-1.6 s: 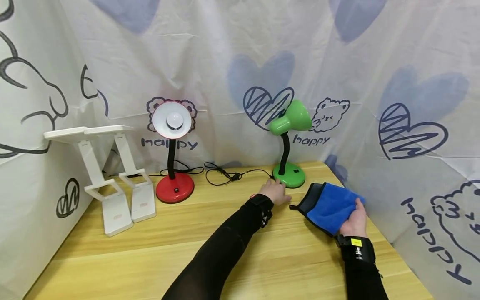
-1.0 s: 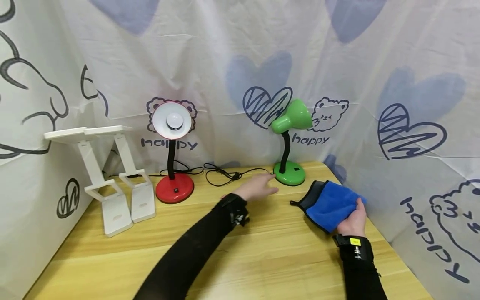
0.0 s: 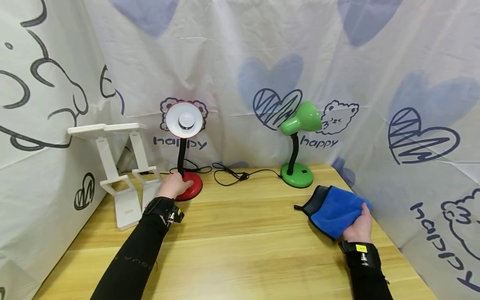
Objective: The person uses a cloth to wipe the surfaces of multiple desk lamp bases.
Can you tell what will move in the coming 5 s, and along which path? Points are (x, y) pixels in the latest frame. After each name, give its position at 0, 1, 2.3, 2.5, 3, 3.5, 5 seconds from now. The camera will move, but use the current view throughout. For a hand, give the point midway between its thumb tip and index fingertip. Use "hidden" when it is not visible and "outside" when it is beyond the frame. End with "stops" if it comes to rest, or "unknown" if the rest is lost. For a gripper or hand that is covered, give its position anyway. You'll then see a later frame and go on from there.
red desk lamp: (181, 154) (189, 161) (240, 182) (244, 181) (244, 178) (241, 178) (237, 177)
left hand: (183, 180) (190, 189) (237, 210) (238, 206) (235, 206) (234, 214) (235, 209)

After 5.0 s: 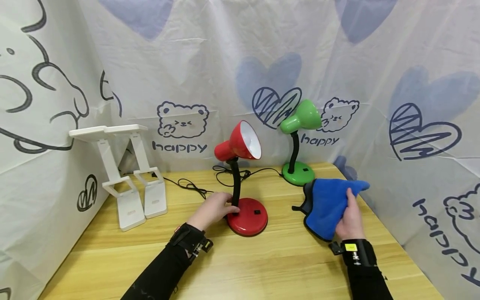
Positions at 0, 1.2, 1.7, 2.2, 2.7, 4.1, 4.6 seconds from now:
blue cloth with black edging: (329, 206) (259, 201) (263, 211) (266, 227) (258, 207) (265, 225) (260, 207)
right hand: (346, 187) (240, 210) (243, 226) (249, 251) (236, 217) (252, 249) (249, 221)

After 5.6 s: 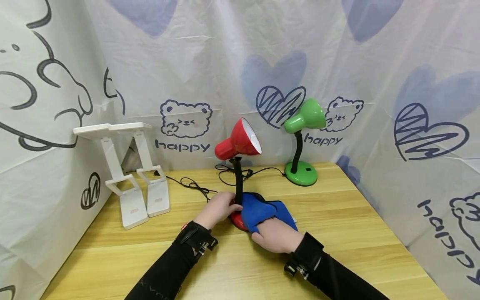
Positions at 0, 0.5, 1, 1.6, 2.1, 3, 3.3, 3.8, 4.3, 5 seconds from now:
blue cloth with black edging: (265, 214) (268, 218) (263, 204) (259, 199) (266, 215) (261, 199) (261, 199) (265, 218) (258, 226) (271, 214)
right hand: (252, 235) (264, 238) (250, 221) (242, 210) (255, 237) (245, 215) (245, 214) (255, 241) (243, 247) (262, 223)

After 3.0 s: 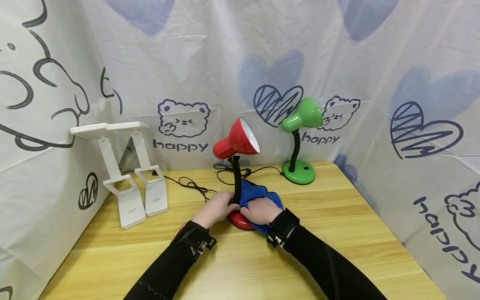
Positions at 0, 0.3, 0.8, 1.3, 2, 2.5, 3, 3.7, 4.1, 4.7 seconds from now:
blue cloth with black edging: (259, 198) (259, 198) (263, 216) (256, 225) (269, 213) (250, 197) (249, 192) (272, 217) (281, 232) (273, 223)
right hand: (243, 214) (243, 213) (254, 239) (242, 246) (260, 222) (247, 204) (237, 203) (258, 209) (271, 222) (262, 206)

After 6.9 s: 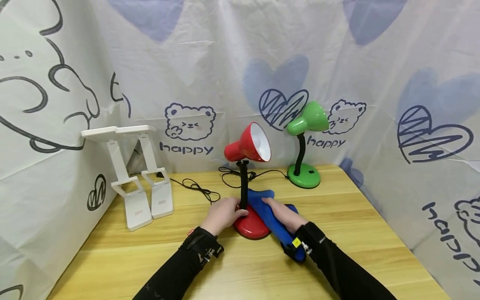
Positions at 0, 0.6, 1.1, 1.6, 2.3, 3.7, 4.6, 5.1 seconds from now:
blue cloth with black edging: (274, 222) (255, 205) (258, 203) (288, 224) (270, 237) (289, 223) (274, 231) (256, 241)
right hand: (261, 198) (237, 192) (247, 186) (279, 217) (259, 243) (277, 220) (269, 238) (242, 240)

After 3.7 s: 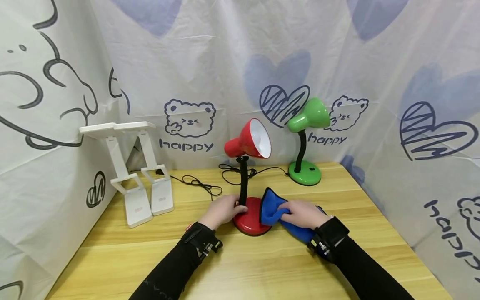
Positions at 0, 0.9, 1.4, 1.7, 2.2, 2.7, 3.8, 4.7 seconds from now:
blue cloth with black edging: (289, 221) (274, 229) (257, 239) (246, 235) (251, 240) (268, 237) (284, 223) (267, 242)
right hand: (277, 218) (269, 236) (242, 237) (237, 233) (241, 234) (259, 235) (278, 214) (255, 234)

